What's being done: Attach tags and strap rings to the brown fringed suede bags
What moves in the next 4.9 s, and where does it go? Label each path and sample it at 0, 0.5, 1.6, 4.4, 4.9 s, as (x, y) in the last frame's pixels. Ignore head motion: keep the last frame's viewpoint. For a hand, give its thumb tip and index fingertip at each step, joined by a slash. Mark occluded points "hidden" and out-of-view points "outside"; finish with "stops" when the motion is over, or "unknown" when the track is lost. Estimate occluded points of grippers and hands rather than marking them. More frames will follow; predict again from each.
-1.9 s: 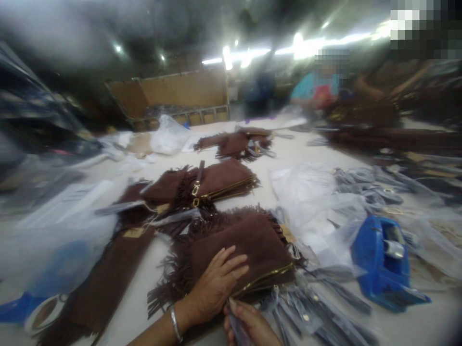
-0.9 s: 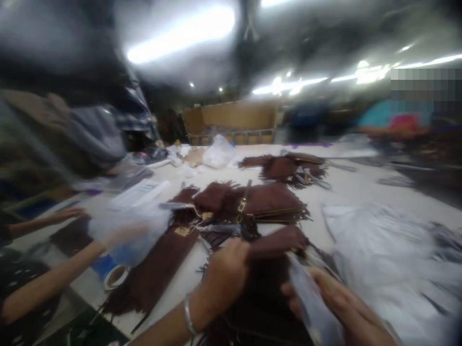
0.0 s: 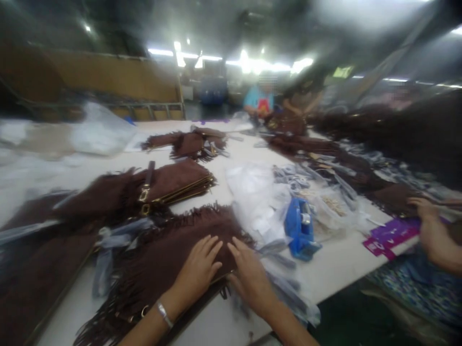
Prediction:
brown fringed suede bag: (177, 264) (183, 258) (188, 253) (209, 226) hidden
left hand: (216, 263)/(222, 244) (220, 259)/(227, 243) (217, 259)/(222, 256) unknown
right hand: (234, 273)/(228, 248) (237, 284)/(238, 277) (238, 256)/(236, 257) (214, 251)/(219, 249) (356, 202)/(353, 204)

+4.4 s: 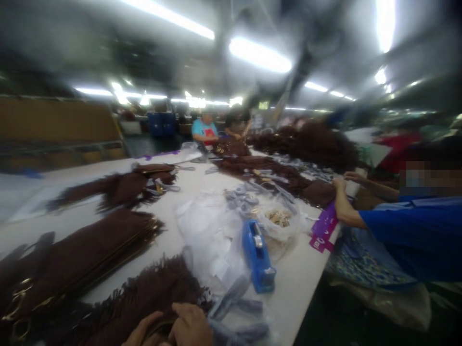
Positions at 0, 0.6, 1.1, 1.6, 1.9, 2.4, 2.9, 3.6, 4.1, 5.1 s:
brown fringed suede bag: (144, 306) hidden hidden (120, 334) outside outside outside outside outside outside
brown paper hang tag with string: hidden hidden (290, 213) (261, 204) (124, 296) (167, 299) (170, 297) (181, 316) (185, 315) (192, 312)
right hand: (154, 345)/(164, 335) (289, 211)/(289, 212) (294, 211)/(295, 215) (262, 207)/(266, 208) (130, 294)/(143, 289) (175, 292)/(179, 282) (129, 330)/(127, 335) (185, 318)/(184, 312) (167, 345)/outside (160, 345)/outside

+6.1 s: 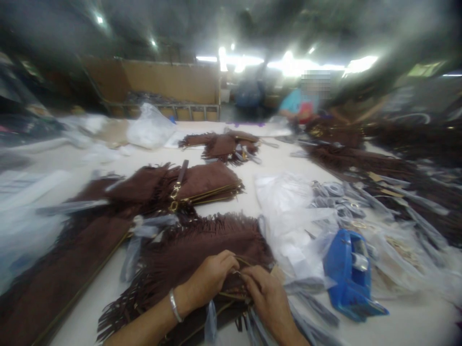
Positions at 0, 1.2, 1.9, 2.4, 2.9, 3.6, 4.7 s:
left hand: (232, 268)/(237, 273) (240, 283)/(243, 289) (227, 281)/(238, 275) (228, 280)/(231, 277) (224, 278)/(227, 277) (226, 274)/(229, 272) (233, 280)/(238, 284)
right hand: (247, 276)/(240, 280) (253, 288)/(248, 293) (256, 280)/(252, 282) (254, 277)/(248, 279) (254, 275)/(248, 276) (248, 276)/(242, 279) (251, 282)/(244, 277)

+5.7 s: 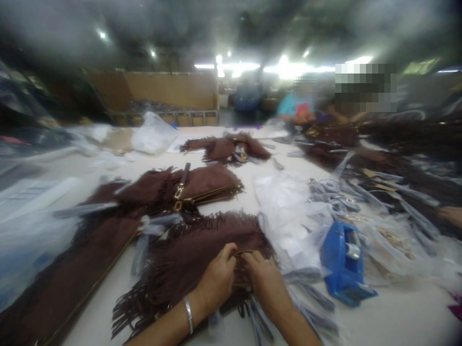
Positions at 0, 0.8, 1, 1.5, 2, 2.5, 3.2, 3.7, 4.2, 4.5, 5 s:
brown paper hang tag with string: hidden hidden hidden hidden (253, 291) (257, 291) (261, 291) (255, 280) (257, 275) (259, 273) (249, 251)
left hand: (230, 270)/(242, 263) (224, 260)/(232, 259) (227, 264)/(228, 267) (236, 261)/(237, 264) (255, 269)/(255, 271) (253, 284)/(256, 284) (248, 277)/(260, 279) (246, 273)/(250, 267) (258, 284)/(257, 279) (256, 278)/(255, 277) (254, 254)/(247, 256)
right hand: (253, 268)/(242, 259) (251, 271)/(248, 272) (261, 269)/(257, 271) (249, 265)/(246, 272) (260, 258)/(259, 271) (258, 266)/(258, 276) (268, 288)/(258, 278) (263, 285)/(253, 279) (264, 274)/(249, 266) (268, 272)/(264, 274) (278, 283)/(275, 269)

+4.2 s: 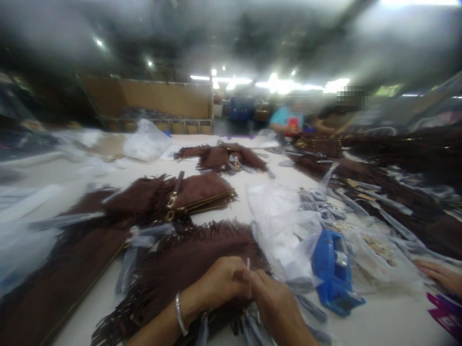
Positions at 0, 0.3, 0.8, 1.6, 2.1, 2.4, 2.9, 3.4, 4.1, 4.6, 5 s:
brown fringed suede bag: (189, 264) (189, 264) (189, 264) (199, 264) (192, 266) (188, 271) (183, 276) (175, 281) (178, 282) (179, 288) (182, 291)
brown paper hang tag with string: (250, 288) (252, 285) (242, 263) (275, 298) (245, 337) (242, 338) (239, 338) (234, 331) (238, 324) (241, 326) (238, 329)
left hand: (252, 297)/(250, 291) (250, 290)/(248, 290) (248, 265)/(241, 268) (230, 280)/(239, 274) (226, 277)/(235, 282) (232, 286)/(237, 281) (234, 289)/(237, 285) (240, 292)/(246, 290) (239, 287)/(239, 289) (245, 305)/(240, 300) (243, 293)/(241, 303)
right hand: (257, 286)/(243, 277) (261, 284)/(257, 286) (271, 295)/(268, 280) (275, 298)/(270, 305) (255, 294)/(244, 289) (250, 290)/(243, 289) (254, 296)/(248, 300) (256, 307)/(253, 310) (245, 288)/(244, 294) (252, 306)/(247, 304) (248, 317)/(253, 303)

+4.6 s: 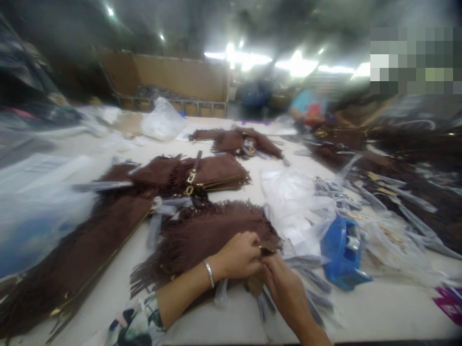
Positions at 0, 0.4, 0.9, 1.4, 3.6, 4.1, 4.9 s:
brown paper hang tag with string: (256, 284) (254, 285) (264, 271) (261, 270) (249, 254) (248, 261) (247, 249)
left hand: (260, 268)/(256, 264) (261, 256)/(259, 264) (258, 252)/(258, 256) (254, 254)/(261, 252) (242, 264)/(247, 265) (245, 267)/(251, 265) (240, 252)/(243, 252)

